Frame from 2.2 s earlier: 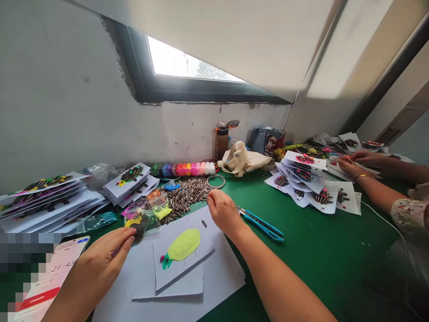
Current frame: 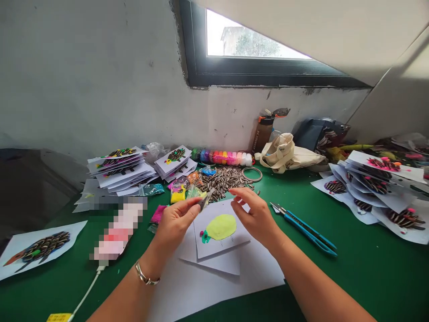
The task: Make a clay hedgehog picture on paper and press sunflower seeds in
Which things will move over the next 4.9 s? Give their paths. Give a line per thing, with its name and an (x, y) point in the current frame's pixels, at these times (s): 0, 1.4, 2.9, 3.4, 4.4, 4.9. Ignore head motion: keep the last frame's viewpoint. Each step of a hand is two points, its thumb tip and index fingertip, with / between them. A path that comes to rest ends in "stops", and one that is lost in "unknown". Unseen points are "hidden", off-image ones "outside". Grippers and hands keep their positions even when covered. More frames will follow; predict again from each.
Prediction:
small plastic bag of black clay: (204, 201) (209, 224) (210, 228) (207, 228) (198, 221) (178, 204)
left hand: (202, 205)/(203, 199) (214, 212)/(217, 214) (217, 215)/(216, 221) (215, 215)/(214, 217) (204, 208)/(203, 210) (183, 202)/(184, 193)
right hand: (235, 202)/(228, 193) (218, 221)/(207, 210) (226, 226)/(228, 224) (227, 229)/(218, 221) (230, 216)/(230, 215) (229, 209)/(227, 208)

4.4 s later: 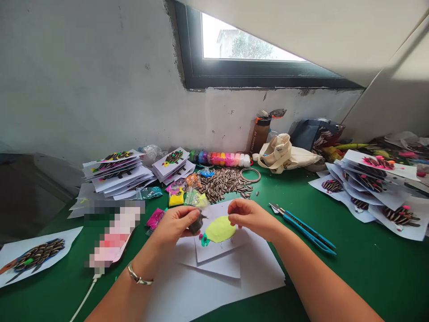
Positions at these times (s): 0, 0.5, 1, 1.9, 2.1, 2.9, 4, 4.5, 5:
small plastic bag of black clay: (196, 224) (176, 208) (180, 214) stops
left hand: (203, 211)/(202, 213) (181, 205)/(182, 196) (214, 218)/(219, 217) (216, 219)/(218, 228) (216, 220)/(218, 229) (216, 219)/(217, 227) (216, 223)/(218, 234) (216, 225)/(217, 233) (218, 229)/(216, 234)
right hand: (229, 219)/(229, 217) (228, 211)/(226, 210) (221, 222)/(216, 220) (218, 221)/(213, 227) (219, 224)/(213, 227) (218, 223)/(214, 231) (218, 225)/(216, 234) stops

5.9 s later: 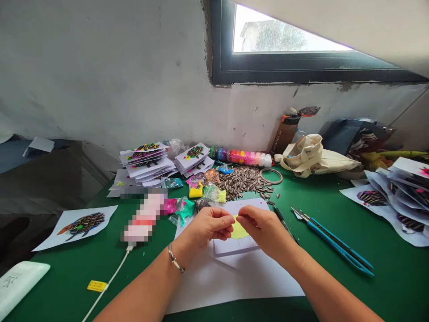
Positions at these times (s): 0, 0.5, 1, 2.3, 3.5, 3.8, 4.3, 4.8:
left hand: (237, 218)/(233, 224) (236, 215)/(234, 220) (236, 216)/(232, 218) (236, 215)/(233, 218) (227, 208)/(225, 213) stops
right hand: (240, 217)/(241, 224) (243, 214)/(237, 220) (244, 211)/(237, 213) (243, 212)/(236, 216) (243, 222)/(240, 225) (246, 224)/(240, 223) stops

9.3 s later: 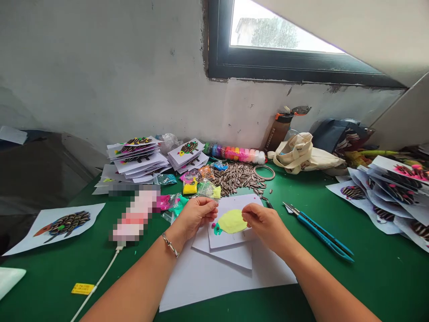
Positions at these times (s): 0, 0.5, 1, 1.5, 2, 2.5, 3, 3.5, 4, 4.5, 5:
small piece of black clay: hidden hidden (243, 223) (244, 226) hidden hidden hidden hidden hidden hidden (243, 234)
right hand: (246, 215)/(242, 220) (244, 211)/(242, 220) (247, 223)/(241, 226) (249, 225)/(243, 230) (248, 226)/(245, 232) (249, 230)/(243, 231) (247, 231)/(241, 234) (249, 231)/(242, 236) (249, 230)/(242, 234) (251, 236)/(247, 247) (253, 239)/(244, 242)

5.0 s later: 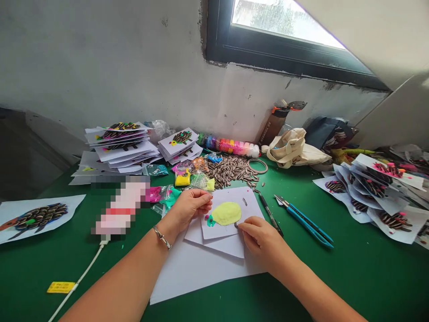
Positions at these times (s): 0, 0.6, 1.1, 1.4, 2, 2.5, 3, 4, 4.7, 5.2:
right hand: (245, 231)/(236, 234) (246, 234)/(235, 233) (240, 236)/(231, 230) (241, 235)/(233, 226) (241, 233)/(233, 226) (240, 235)/(232, 228) (242, 235)/(233, 232) (243, 233)/(235, 231) (243, 234)/(235, 235) (241, 239)/(233, 235)

